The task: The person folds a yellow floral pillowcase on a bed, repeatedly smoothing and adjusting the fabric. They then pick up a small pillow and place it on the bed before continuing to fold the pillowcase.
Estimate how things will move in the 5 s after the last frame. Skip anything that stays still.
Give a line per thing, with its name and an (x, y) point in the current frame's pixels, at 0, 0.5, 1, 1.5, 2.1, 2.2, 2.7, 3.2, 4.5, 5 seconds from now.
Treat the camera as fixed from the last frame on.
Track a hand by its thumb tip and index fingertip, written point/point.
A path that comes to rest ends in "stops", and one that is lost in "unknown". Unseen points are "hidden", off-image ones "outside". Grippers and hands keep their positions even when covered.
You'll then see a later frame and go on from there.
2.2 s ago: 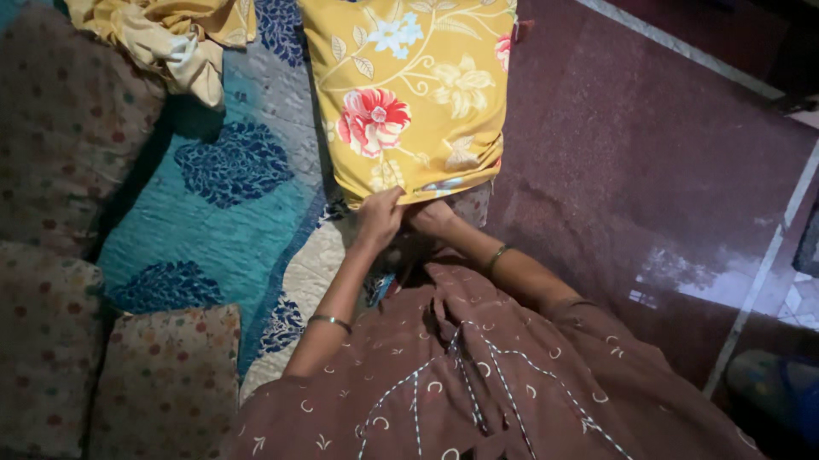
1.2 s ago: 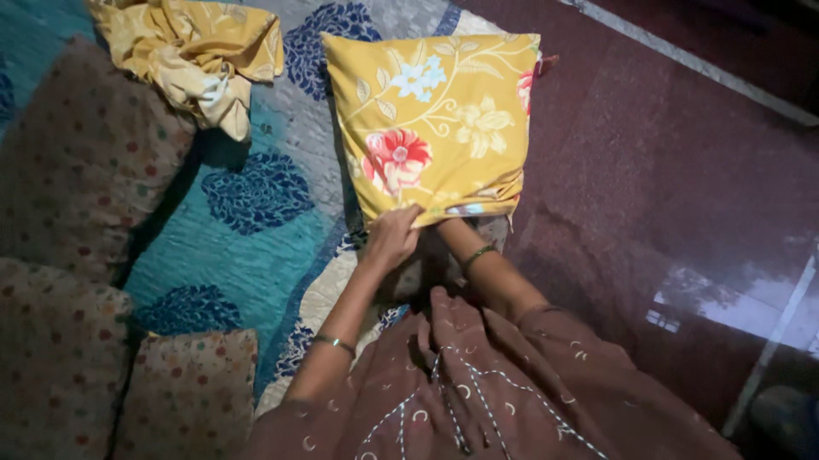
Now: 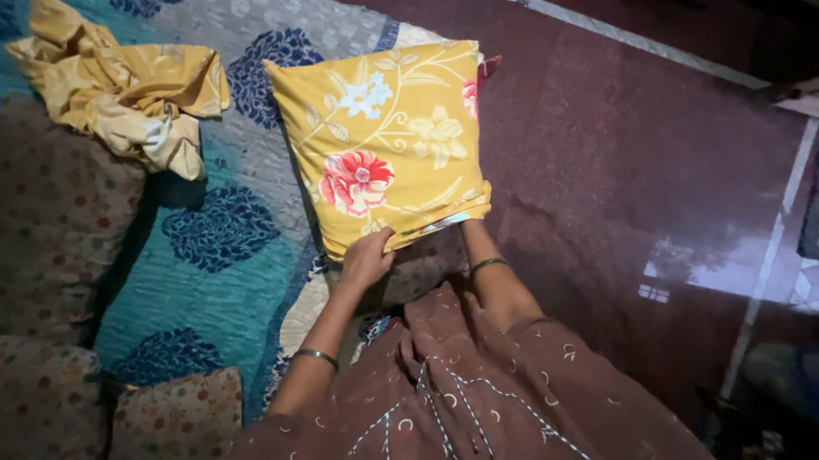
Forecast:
yellow floral pillowcase: (384, 143) (380, 148) (371, 160) (374, 162) (388, 157) (384, 154) (387, 155) (386, 149) (372, 177) (374, 169)
beige flower-print pillow: (412, 266) (411, 266) (396, 290) (397, 286) (417, 275) (414, 274) (417, 272) (416, 272) (375, 303) (371, 298)
left hand: (395, 252)/(390, 233) (418, 234)/(403, 201) (428, 177)/(430, 158) (413, 163)/(405, 156) (433, 248)/(429, 203) (410, 229)/(411, 183) (437, 217)/(452, 192) (455, 219)/(460, 196) (349, 274)/(320, 242) (330, 275)/(294, 256)
right hand: (448, 179)/(455, 169) (431, 191)/(436, 178) (409, 222)/(411, 204) (412, 225)/(414, 204) (434, 201)/(440, 183) (432, 201)/(438, 183) (430, 198)/(438, 181) (424, 199)/(427, 186) (330, 198)/(322, 167) (349, 219)/(346, 181)

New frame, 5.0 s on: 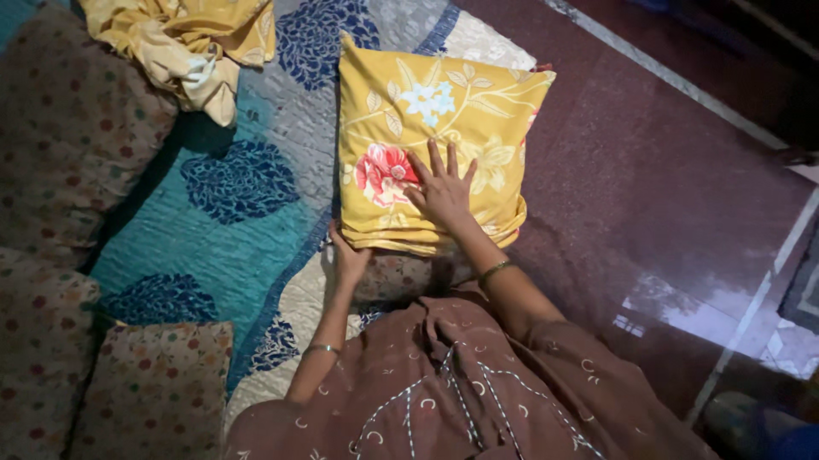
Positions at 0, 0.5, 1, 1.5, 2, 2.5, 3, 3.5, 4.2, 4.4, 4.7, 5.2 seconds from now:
yellow floral pillowcase: (438, 147) (434, 140) (433, 153) (435, 149) (438, 150) (436, 189) (414, 190) (404, 197) (395, 186) (394, 181) (389, 184) (386, 188)
beige flower-print pillow: (409, 273) (406, 256) (414, 282) (425, 276) (421, 271) (326, 239) (288, 212) (272, 220) (254, 179) (255, 185) stops
left hand: (368, 243)/(336, 218) (353, 186)/(351, 176) (357, 263)/(353, 243) (370, 256)/(368, 246) (362, 224)/(359, 214) (342, 154)/(335, 140) (336, 169)/(321, 166) (295, 187)/(287, 183) (304, 159)/(282, 160) (318, 142)/(282, 132) (381, 117)/(374, 102) (417, 117)/(406, 110)
right hand: (406, 192)/(412, 153) (420, 192)/(431, 155) (449, 263)/(449, 224) (500, 245)/(514, 219) (498, 236)/(499, 230) (415, 309)/(412, 303) (465, 214)/(458, 207) (481, 163)/(475, 157) (475, 81)/(476, 77) (457, 88)/(464, 85) (445, 99)/(446, 102) (488, 114)/(481, 107)

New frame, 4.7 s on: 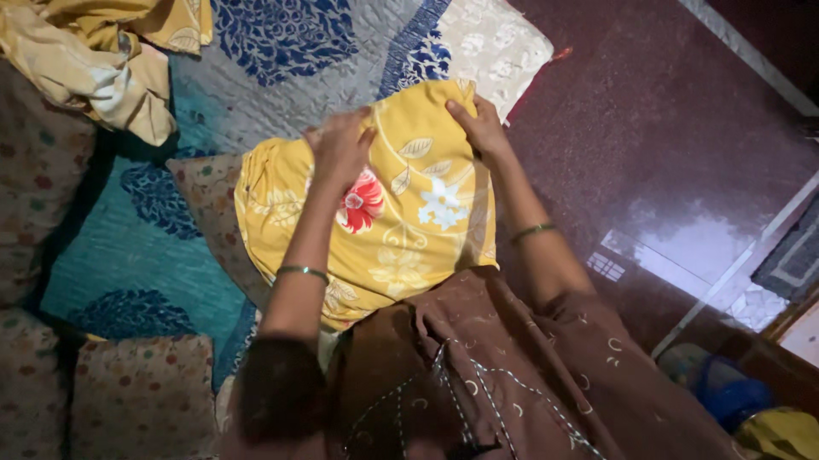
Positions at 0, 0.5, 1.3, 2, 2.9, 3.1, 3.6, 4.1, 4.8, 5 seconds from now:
yellow floral pillowcase: (381, 207) (379, 219) (397, 248) (393, 220) (392, 225) (397, 223) (392, 226) (391, 220) (383, 220) (375, 219)
beige flower-print pillow: (220, 220) (221, 233) (254, 273) (245, 252) (244, 262) (255, 261) (247, 264) (251, 257) (249, 253) (237, 256)
left hand: (370, 130)/(361, 107) (416, 142)/(402, 125) (374, 160)/(371, 158) (345, 189)/(335, 162) (315, 242)/(265, 237) (314, 254)/(296, 243) (309, 264)/(274, 263) (308, 263)/(293, 257) (313, 319)/(311, 310) (299, 321)/(296, 311)
right hand: (448, 105)/(447, 104) (500, 135)/(491, 121) (467, 182)/(468, 173) (457, 196)/(478, 153) (446, 211)/(463, 171) (441, 220)/(453, 181) (441, 244)/(445, 209) (442, 258)/(439, 225) (462, 282)/(470, 245) (459, 285)/(469, 248)

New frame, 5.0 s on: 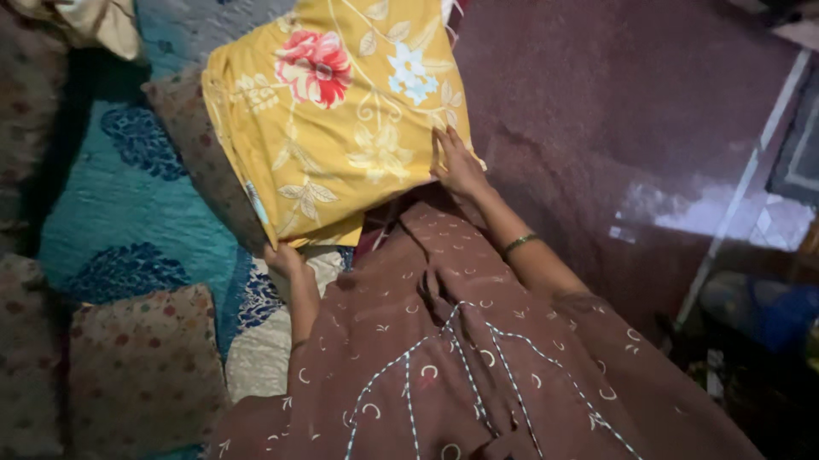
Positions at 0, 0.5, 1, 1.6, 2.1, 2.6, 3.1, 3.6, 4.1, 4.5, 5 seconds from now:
yellow floral pillowcase: (342, 115) (355, 117) (349, 122) (420, 68) outside (320, 50) (323, 55) (328, 67) (348, 76) (362, 82) (379, 92)
beige flower-print pillow: (201, 153) (214, 159) (206, 166) outside outside (466, 95) (457, 126) (464, 136) (491, 138) (497, 155) (494, 211)
left hand: (281, 242)/(277, 233) (284, 235)/(302, 228) (291, 245)/(279, 237) (367, 164)/(355, 132) (485, 158)/(505, 61) (459, 201)/(475, 154) (396, 120)/(383, 89) (427, 107)/(418, 102) (464, 123)/(462, 118) (421, 136)/(398, 78) (423, 137)/(396, 81)
right hand: (435, 171)/(440, 129) (425, 150)/(431, 124) (381, 120)/(379, 106) (405, 18)/(382, 29) outside (499, 76)/(458, 76) (536, 112)/(502, 112) (501, 125)/(529, 111) (479, 105)/(462, 116) (480, 96)/(468, 94) (552, 109)/(538, 110)

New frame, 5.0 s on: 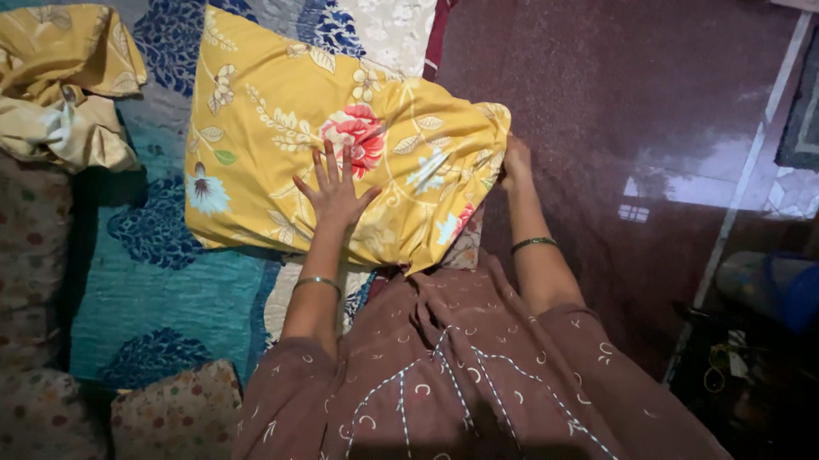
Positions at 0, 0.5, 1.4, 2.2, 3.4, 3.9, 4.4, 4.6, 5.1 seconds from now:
yellow floral pillowcase: (335, 151) (343, 150) (337, 147) (343, 145) (353, 144) (352, 142) (352, 139) (351, 138) (345, 141)
beige flower-print pillow: (467, 243) (471, 254) (449, 251) hidden hidden hidden hidden hidden hidden
left hand: (382, 189)/(346, 143) (383, 191)/(347, 144) (377, 195)/(341, 151) (406, 228)/(372, 183) (423, 192)/(388, 147) stops
right hand: (510, 129)/(499, 131) (518, 114)/(520, 109) (471, 229)/(467, 232) (496, 242)/(501, 240) (540, 122)/(530, 122) (483, 129)/(482, 112) (519, 78)/(517, 73) (550, 89)/(551, 83) (496, 168)/(490, 171)

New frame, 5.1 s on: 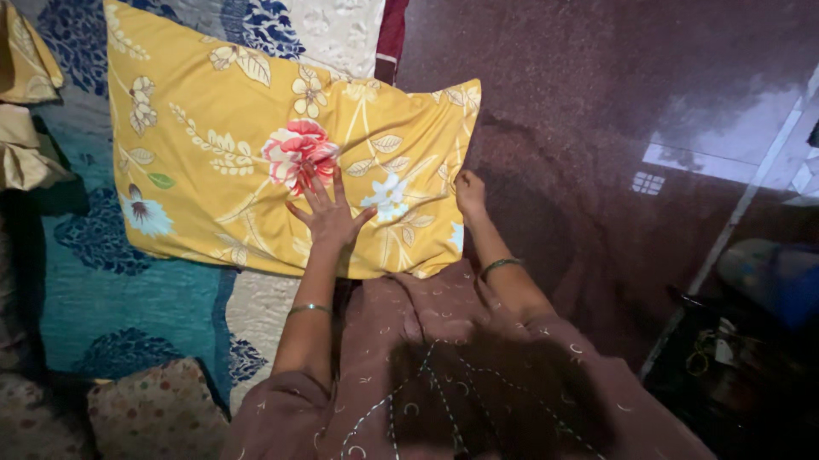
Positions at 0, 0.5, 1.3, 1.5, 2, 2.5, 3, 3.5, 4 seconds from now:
yellow floral pillowcase: (292, 156) (295, 159) (286, 153) (298, 154) (299, 145) (300, 168) (334, 165) (341, 173) (300, 190)
left hand: (376, 211)/(333, 167) (376, 211)/(334, 166) (369, 225)/(330, 180) (362, 253)/(339, 208) (349, 259)/(317, 225) (332, 238)/(297, 221) (351, 239)/(312, 207) (376, 258)/(331, 203) (377, 201)/(331, 173)
right hand: (460, 176)/(455, 177) (465, 177)/(455, 186) (433, 198)/(438, 200) (468, 190)/(465, 188) (425, 200)/(437, 195) (414, 216)/(400, 210) (440, 229)/(416, 211) (448, 209)/(427, 177) (416, 138)/(404, 100)

